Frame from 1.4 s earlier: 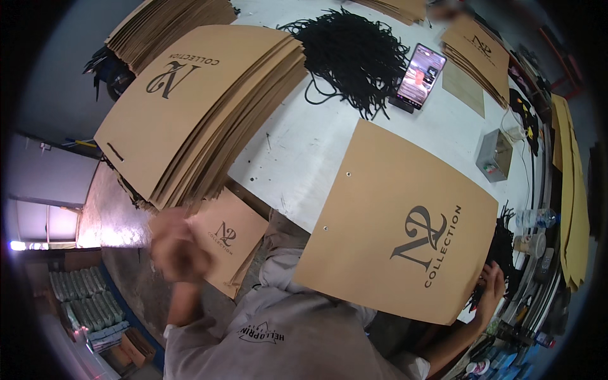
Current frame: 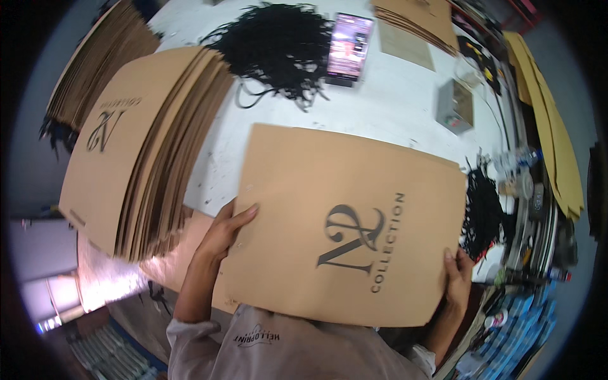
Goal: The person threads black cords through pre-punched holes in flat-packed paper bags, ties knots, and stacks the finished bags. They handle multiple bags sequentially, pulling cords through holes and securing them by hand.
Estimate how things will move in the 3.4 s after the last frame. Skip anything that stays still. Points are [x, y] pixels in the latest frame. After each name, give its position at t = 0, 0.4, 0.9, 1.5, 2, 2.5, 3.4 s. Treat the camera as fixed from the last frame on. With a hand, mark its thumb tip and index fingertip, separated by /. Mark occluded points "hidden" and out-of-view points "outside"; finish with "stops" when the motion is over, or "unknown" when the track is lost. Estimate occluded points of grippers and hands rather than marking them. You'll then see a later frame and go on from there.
bunch of flat brown paper bags with N2 Collection logo: [347, 228] [342, 228] [308, 238] [309, 273] [253, 295] [231, 311] [200, 277]
left hand: [257, 207]/[256, 195] [219, 219]/[226, 206] [198, 246]/[211, 240] [236, 271]/[255, 261] [204, 302]/[217, 294] [204, 336]/[212, 328] [157, 268]/[159, 271]
right hand: [446, 252]/[442, 246] [414, 243]/[423, 233] [404, 219]/[400, 193] [436, 163]/[409, 139] [254, 201]/[250, 195] [238, 262]/[236, 260] [246, 277]/[248, 275]

